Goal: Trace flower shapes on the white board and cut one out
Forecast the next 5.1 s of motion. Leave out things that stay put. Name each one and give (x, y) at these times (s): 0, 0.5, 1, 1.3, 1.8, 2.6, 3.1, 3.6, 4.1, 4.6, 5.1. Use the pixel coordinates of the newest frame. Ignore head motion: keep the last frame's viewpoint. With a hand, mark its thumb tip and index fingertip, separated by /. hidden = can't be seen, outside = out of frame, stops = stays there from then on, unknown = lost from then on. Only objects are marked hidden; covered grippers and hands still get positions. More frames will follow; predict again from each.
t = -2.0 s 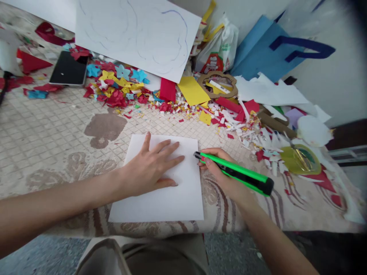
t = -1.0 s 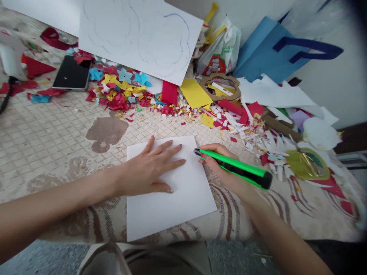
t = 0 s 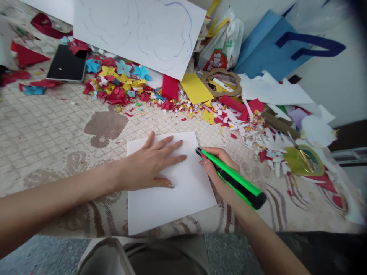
green and black utility knife: (231, 176) (231, 183) (231, 189) (233, 194) (243, 184) (242, 172) (243, 176) (245, 178) (241, 162) (227, 144) (230, 149)
right hand: (206, 160)/(204, 151) (206, 164)/(205, 156) (206, 168)/(204, 159) (206, 170)/(205, 162) (215, 170)/(212, 159) (214, 168)/(208, 159) (216, 170)/(210, 159) (216, 170)/(211, 159) (214, 159)/(207, 151) (203, 146)/(195, 142) (208, 150)/(200, 144)

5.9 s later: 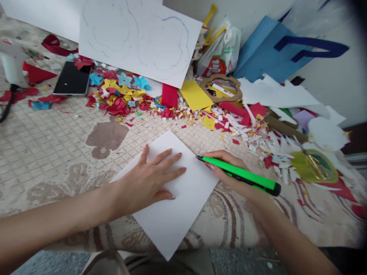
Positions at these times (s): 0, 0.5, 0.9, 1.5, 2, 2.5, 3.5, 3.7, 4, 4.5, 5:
green and black utility knife: (239, 173) (238, 161) (228, 150) (236, 162) (237, 171) (241, 177) (236, 166) (236, 172) (235, 177) (235, 185) (237, 194)
left hand: (171, 194)/(185, 173) (181, 197)/(185, 170) (174, 188)/(186, 169) (173, 188)/(186, 169) (174, 188)/(186, 169) (173, 189)/(185, 169) (177, 193)/(186, 172) stops
right hand: (211, 166)/(206, 158) (211, 158)/(204, 152) (204, 151)/(197, 146) (210, 158)/(204, 152) (211, 163)/(206, 155) (213, 165)/(210, 159) (208, 158)/(206, 154) (209, 160)/(206, 156) (208, 163)/(207, 159) (209, 168)/(208, 163) (209, 175)/(209, 167)

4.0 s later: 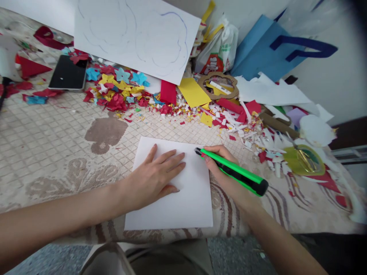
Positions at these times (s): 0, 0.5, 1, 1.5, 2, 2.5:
green and black utility knife: (232, 170) (232, 177) (233, 185) (238, 187) (243, 178) (242, 176)
right hand: (206, 157)/(205, 154) (207, 162)/(206, 157) (207, 168)/(207, 161) (213, 171)/(211, 162) stops

